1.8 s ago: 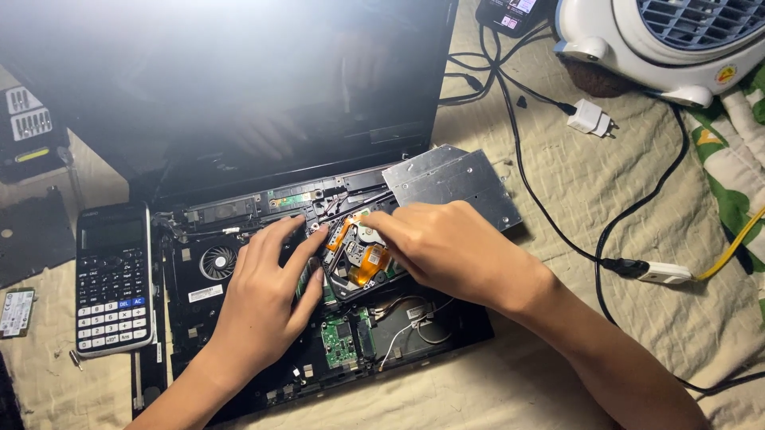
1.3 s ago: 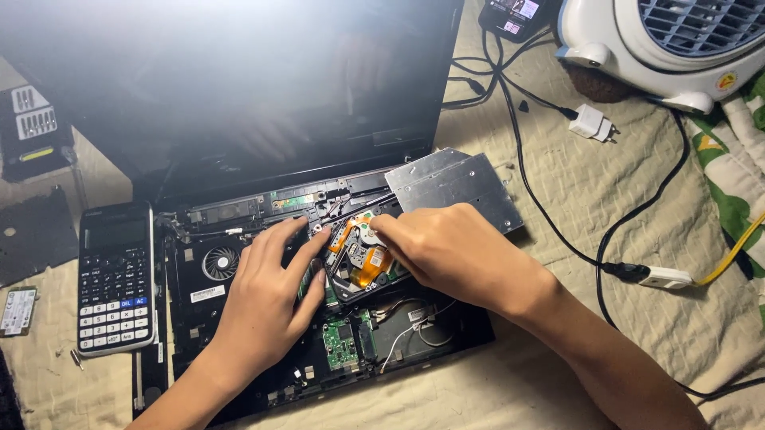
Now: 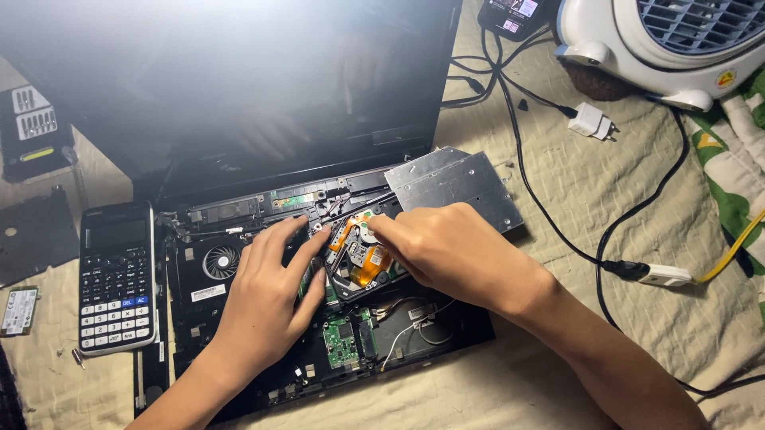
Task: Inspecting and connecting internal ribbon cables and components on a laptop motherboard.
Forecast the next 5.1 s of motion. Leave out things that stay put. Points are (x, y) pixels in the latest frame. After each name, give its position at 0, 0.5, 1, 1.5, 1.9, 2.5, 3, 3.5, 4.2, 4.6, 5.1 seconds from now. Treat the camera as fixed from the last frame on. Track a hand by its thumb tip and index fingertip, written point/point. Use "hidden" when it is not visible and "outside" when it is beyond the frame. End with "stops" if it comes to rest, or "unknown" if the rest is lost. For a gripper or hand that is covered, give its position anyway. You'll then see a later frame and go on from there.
right hand: (389, 239)/(385, 233) (386, 245)/(367, 224) (387, 242)/(363, 223) (373, 237)/(378, 221) (375, 239)/(376, 218) (374, 240)/(367, 220) (385, 236)/(376, 223) (378, 237)/(384, 231) (370, 239)/(369, 216) (381, 237)/(374, 222) (387, 239)/(361, 217)

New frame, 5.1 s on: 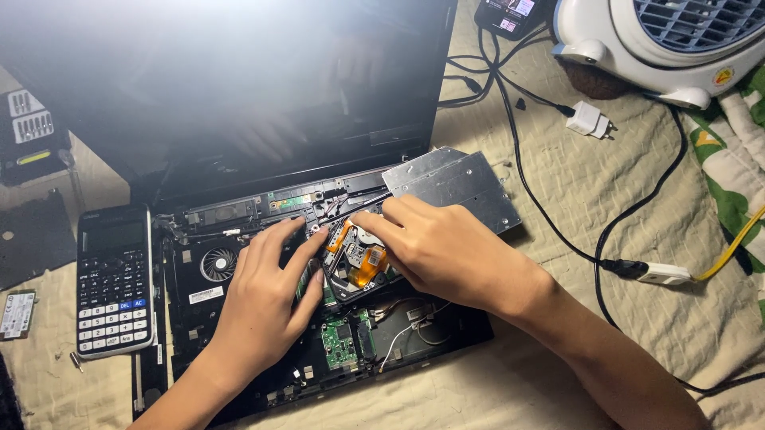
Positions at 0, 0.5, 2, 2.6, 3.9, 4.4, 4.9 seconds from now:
right hand: (384, 240)/(358, 218) (386, 245)/(358, 224) (389, 249)/(356, 226) (386, 251)/(359, 222) (387, 244)/(366, 229) (386, 243)/(370, 224) (372, 245)/(390, 225)

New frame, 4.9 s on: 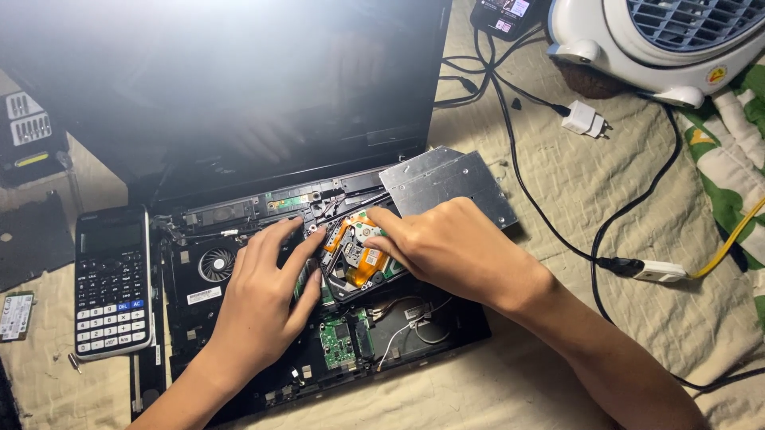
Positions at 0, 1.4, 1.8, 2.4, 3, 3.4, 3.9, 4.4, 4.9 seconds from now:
right hand: (370, 244)/(388, 224) (371, 239)/(387, 227) (373, 237)/(390, 229) (378, 238)/(382, 231) (373, 248)/(359, 218) (391, 244)/(368, 215) (407, 256)/(393, 238) (393, 254)/(417, 247) (393, 257)/(376, 244)

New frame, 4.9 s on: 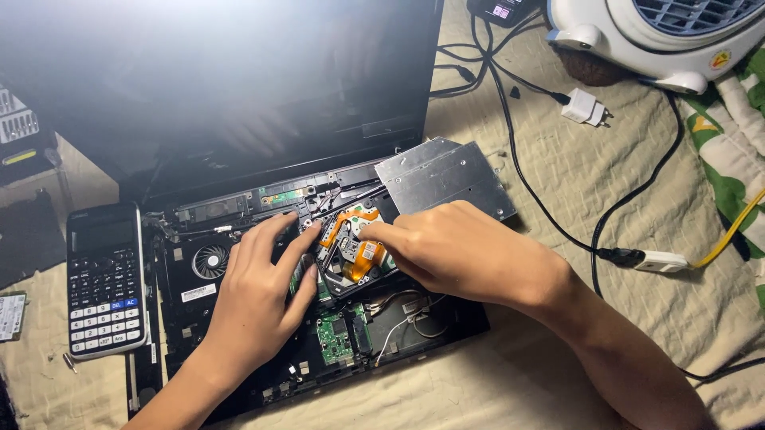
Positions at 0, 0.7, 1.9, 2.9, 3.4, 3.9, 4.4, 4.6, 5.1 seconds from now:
right hand: (389, 251)/(371, 238) (401, 256)/(381, 246) (393, 258)/(397, 250) (382, 254)/(393, 249) (387, 257)/(392, 251) (394, 260)/(382, 248) (394, 257)/(390, 251) (383, 257)/(398, 253) (389, 258)/(400, 255)

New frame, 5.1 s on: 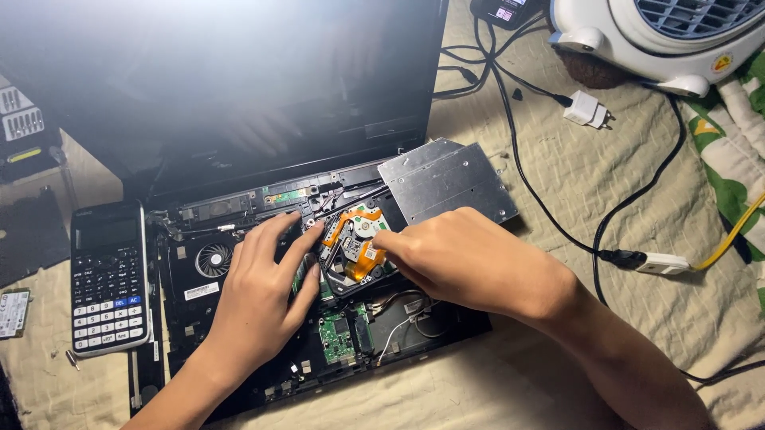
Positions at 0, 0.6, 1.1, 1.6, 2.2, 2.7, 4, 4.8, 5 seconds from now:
right hand: (392, 257)/(403, 255) (381, 275)/(400, 257) (384, 266)/(398, 254) (381, 269)/(397, 255) (382, 270)/(399, 254) (379, 272)/(400, 258) (380, 266)/(403, 258) (378, 263)/(405, 255) (393, 259)/(384, 251)

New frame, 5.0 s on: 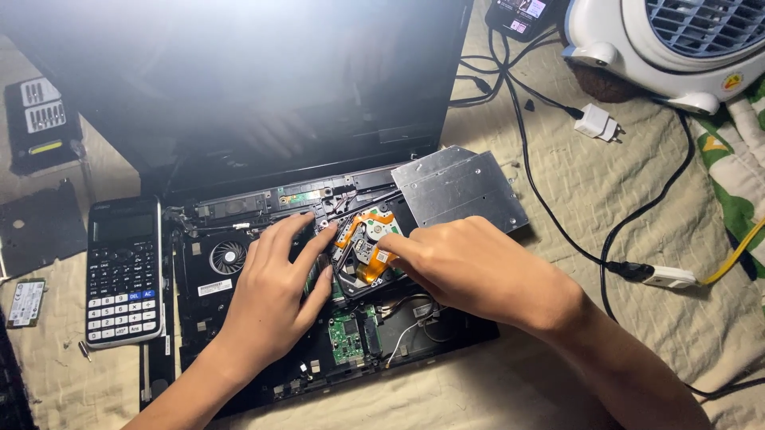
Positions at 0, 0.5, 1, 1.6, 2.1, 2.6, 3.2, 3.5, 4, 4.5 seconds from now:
left hand: (328, 270)/(332, 224) (330, 270)/(332, 225) (331, 270)/(331, 225) (331, 270)/(332, 225) (330, 271)/(333, 226) (331, 270)/(332, 225) (339, 274)/(334, 225) (347, 296)/(358, 255) (345, 293)/(361, 253) (350, 296)/(366, 249)
right hand: (406, 262)/(396, 255) (416, 267)/(398, 256) (395, 265)/(400, 255) (393, 266)/(404, 257) (394, 262)/(412, 255) (418, 264)/(384, 245) (395, 238)/(366, 206) (389, 238)/(365, 211) (379, 231)/(361, 211) (380, 233)/(359, 203)

